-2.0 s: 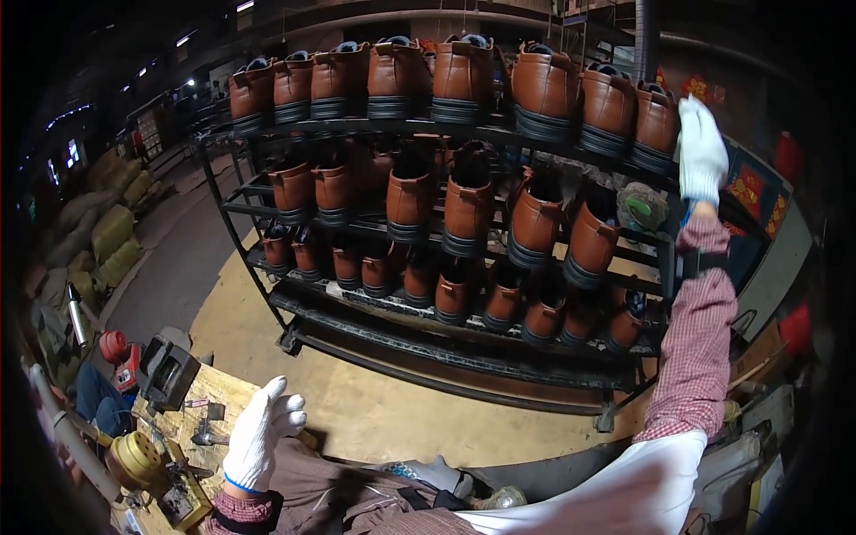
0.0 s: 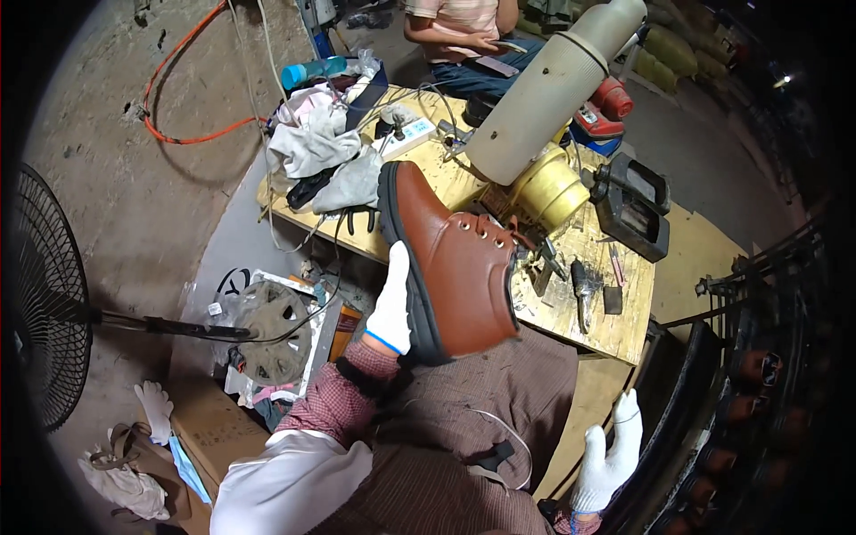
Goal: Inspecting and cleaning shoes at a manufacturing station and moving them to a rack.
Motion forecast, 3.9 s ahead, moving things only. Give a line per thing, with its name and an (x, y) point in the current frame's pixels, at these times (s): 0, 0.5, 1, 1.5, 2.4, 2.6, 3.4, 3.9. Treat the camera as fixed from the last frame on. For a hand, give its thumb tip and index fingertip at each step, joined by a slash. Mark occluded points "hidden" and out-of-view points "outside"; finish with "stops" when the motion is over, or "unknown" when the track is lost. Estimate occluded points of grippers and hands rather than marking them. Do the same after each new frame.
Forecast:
brown leather boot: (448, 267) (427, 206) (422, 181) (401, 199) (416, 206) (401, 198) (420, 281) (413, 268)
small black-bristled brush: (583, 292) (583, 292) (583, 292) (583, 292) (583, 292) (583, 292) (473, 331) (511, 302)
left hand: (395, 247)/(445, 243) (397, 199)/(379, 188) (413, 167)/(365, 167) (367, 183)/(352, 184) (404, 223)/(353, 203) (383, 196)/(341, 194) (368, 266)/(419, 253) (368, 259)/(401, 249)
right hand: (602, 437)/(628, 401) (585, 436)/(606, 408) (532, 335)/(537, 299) (508, 426)/(505, 421) (458, 315)/(453, 304) (535, 389)/(533, 384) (508, 371)/(509, 339) (536, 349)/(541, 322)

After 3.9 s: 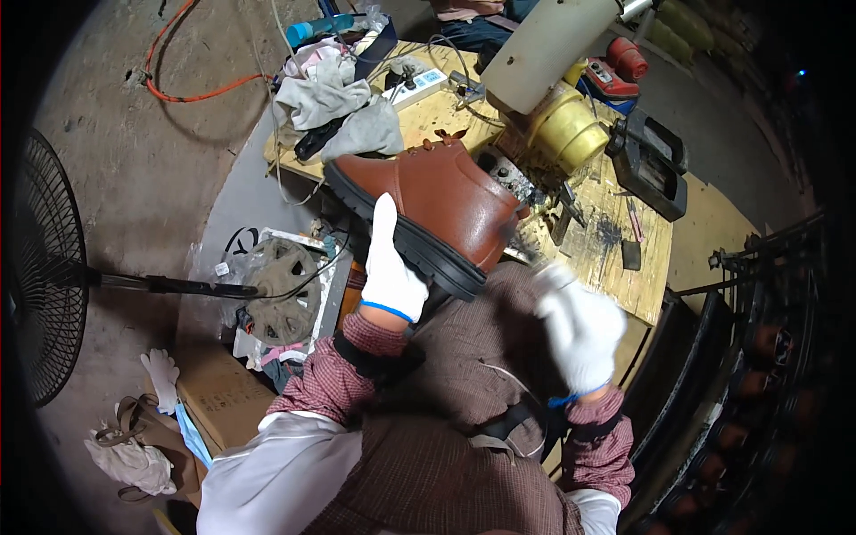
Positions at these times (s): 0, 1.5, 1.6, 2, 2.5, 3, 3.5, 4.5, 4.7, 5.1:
brown leather boot: hidden hidden hidden hidden (543, 298) (460, 199) (469, 210) (446, 110) (443, 124) (434, 152)
small black-bristled brush: (531, 247) (611, 247) stops
left hand: (381, 199)/(415, 192) (648, 344)/(655, 332) (649, 345)/(657, 333) (583, 373)/(608, 341) (479, 268)/(521, 261) (409, 195)/(433, 184) (392, 185)/(452, 184) (430, 84)/(402, 70) (425, 93)/(391, 89) (421, 131)/(374, 121)

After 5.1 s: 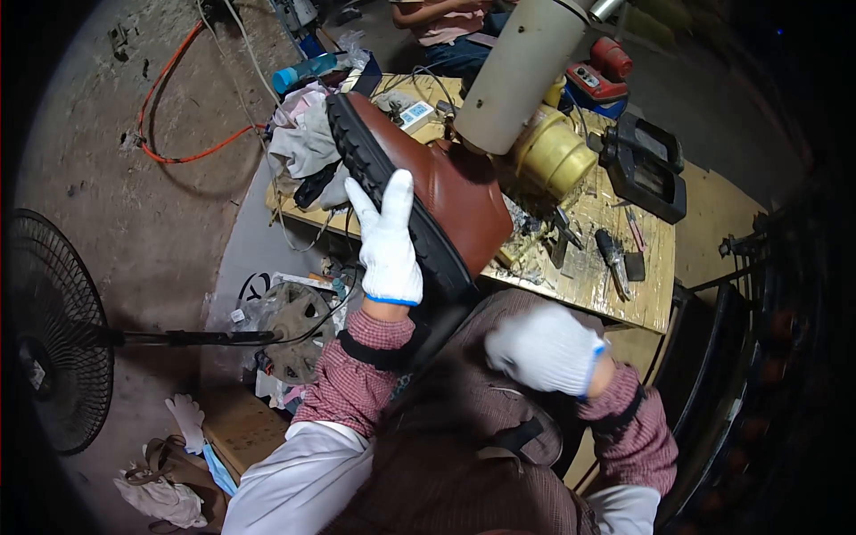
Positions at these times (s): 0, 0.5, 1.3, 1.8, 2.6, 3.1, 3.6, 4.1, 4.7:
brown leather boot: (425, 194) (426, 213) (440, 260) (410, 214) hidden hidden hidden hidden hidden
brown leather boot: hidden hidden hidden hidden hidden hidden outside (462, 299) (449, 226)
small black-bristled brush: (613, 259) (616, 258) (519, 304) (606, 253) stops
left hand: (405, 182)/(363, 172) (372, 187)/(392, 179) (393, 245)/(421, 234) (359, 204)/(398, 190) (554, 339)/(590, 320) (601, 382)/(625, 357) (587, 380)/(612, 351) (426, 291)/(469, 286) (407, 231)/(447, 225)
right hand: (505, 350)/(508, 343) (620, 278)/(631, 258) (546, 330)/(545, 329) (606, 301)/(623, 267) unknown

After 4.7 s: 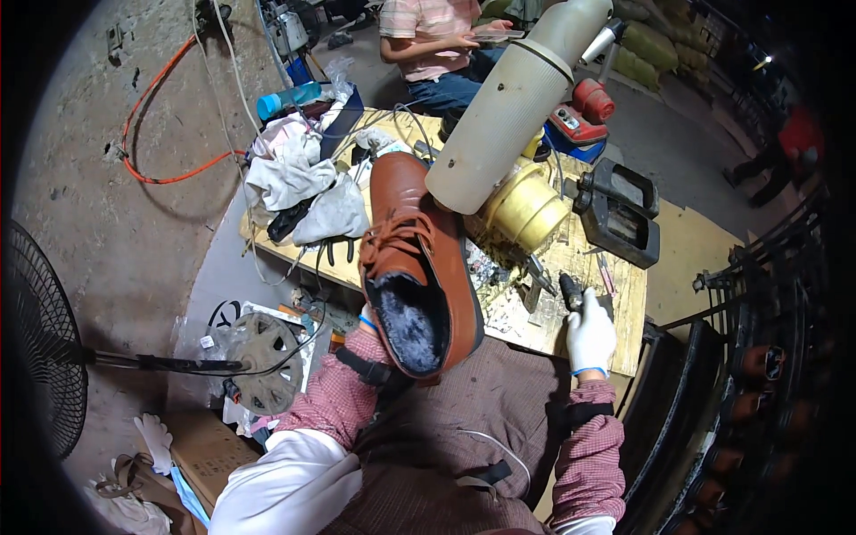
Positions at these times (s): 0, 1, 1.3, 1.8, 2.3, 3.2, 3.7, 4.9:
brown leather boot: (417, 267) (415, 235) (420, 193) (393, 270) (407, 250) (380, 344) (438, 333) (472, 422)
small black-bristled brush: (574, 297) (587, 310) (590, 310) (584, 322) (589, 302) (436, 385) (567, 303) (558, 334)
left hand: (375, 271)/(415, 266) (380, 218)/(345, 202) (392, 189)/(347, 160) (388, 250)/(350, 224) (334, 225)/(370, 219) (340, 300)/(394, 283) (422, 326)/(416, 291) (485, 389)/(490, 369)
right hand: (577, 316)/(593, 289) (591, 343)/(605, 320) (572, 344)/(589, 315) (465, 352)/(458, 334) (585, 334)/(605, 306) (493, 384)/(489, 363) (582, 344)/(597, 311) (571, 362)/(565, 348)

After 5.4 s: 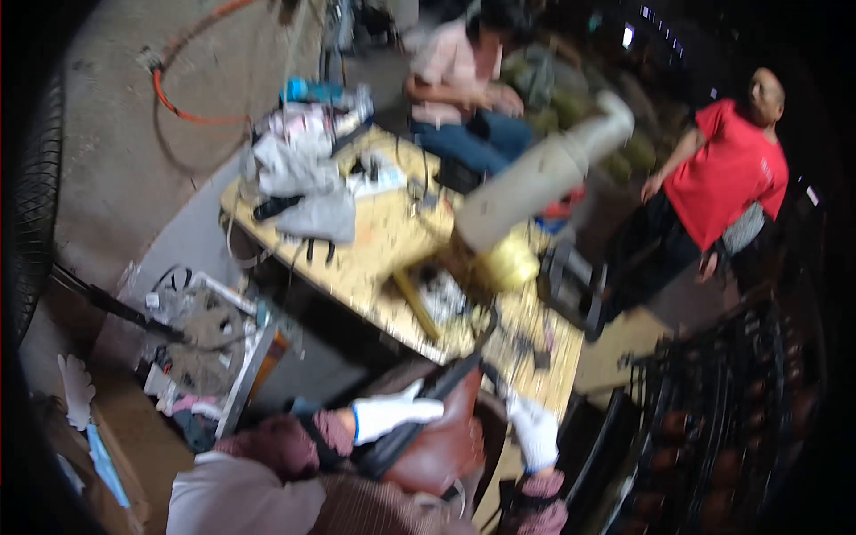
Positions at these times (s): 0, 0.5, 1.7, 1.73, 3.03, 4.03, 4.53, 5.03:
brown leather boot: (431, 431) (431, 433) (383, 413) (383, 416) (398, 430) (384, 377) (386, 372) (385, 366)
small black-bristled brush: (500, 384) (496, 391) (522, 345) stops
metal air blow gun with blue hose: (493, 321) (493, 321) (494, 321) (500, 324) (542, 380) (495, 378) (492, 380) (490, 371)
left hand: (438, 409)/(427, 388) (433, 407)/(437, 392) (373, 364)/(400, 374) (373, 364)/(400, 375) (390, 387)/(409, 394) (399, 397)/(414, 397) (396, 364)/(421, 389) (399, 368)/(419, 387)
right hand: (504, 412)/(502, 412) (497, 421)/(502, 417) (488, 332)/(487, 325) (490, 335)/(489, 327) (543, 384)/(529, 389) (479, 384)/(470, 375) (464, 382)/(464, 394) (461, 374)/(466, 383)

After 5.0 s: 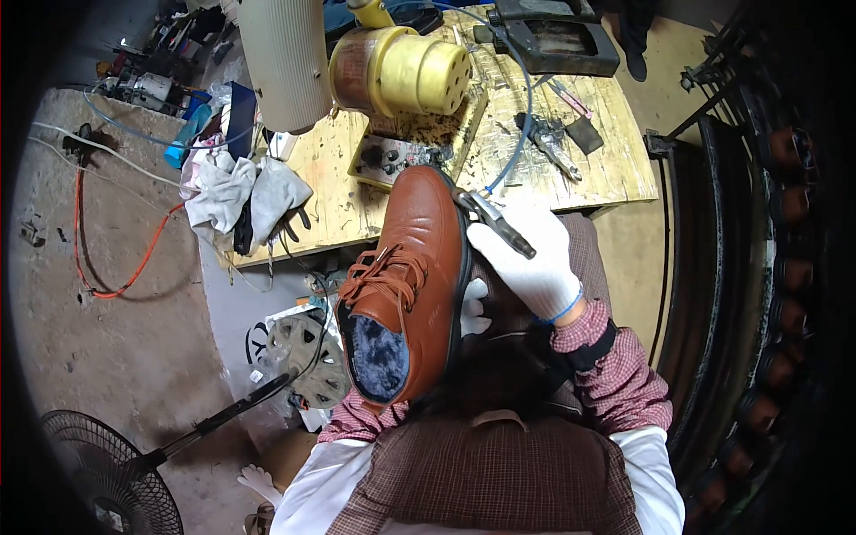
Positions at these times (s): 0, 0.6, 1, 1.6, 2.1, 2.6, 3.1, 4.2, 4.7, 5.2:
brown leather boot: (405, 284) (408, 286) (361, 267) (452, 292) hidden hidden hidden hidden hidden hidden
brown leather boot: hidden hidden hidden hidden hidden hidden (492, 245) (366, 218) (370, 176) (359, 206)
metal air blow gun with blue hose: (495, 222) (502, 338) (525, 161) (493, 142) stops
left hand: (416, 276)/(461, 272) (415, 283)/(469, 292) (381, 251)/(427, 243) (438, 299)/(444, 233) (593, 310)/(630, 246) (521, 289)/(555, 236) (416, 265)/(469, 233) (295, 269)/(341, 219) (310, 211)/(339, 184) (313, 227)/(303, 208)
right hand: (480, 236)/(495, 242) (491, 355)/(509, 345) (523, 181)/(523, 169) (516, 435)/(534, 394) unknown

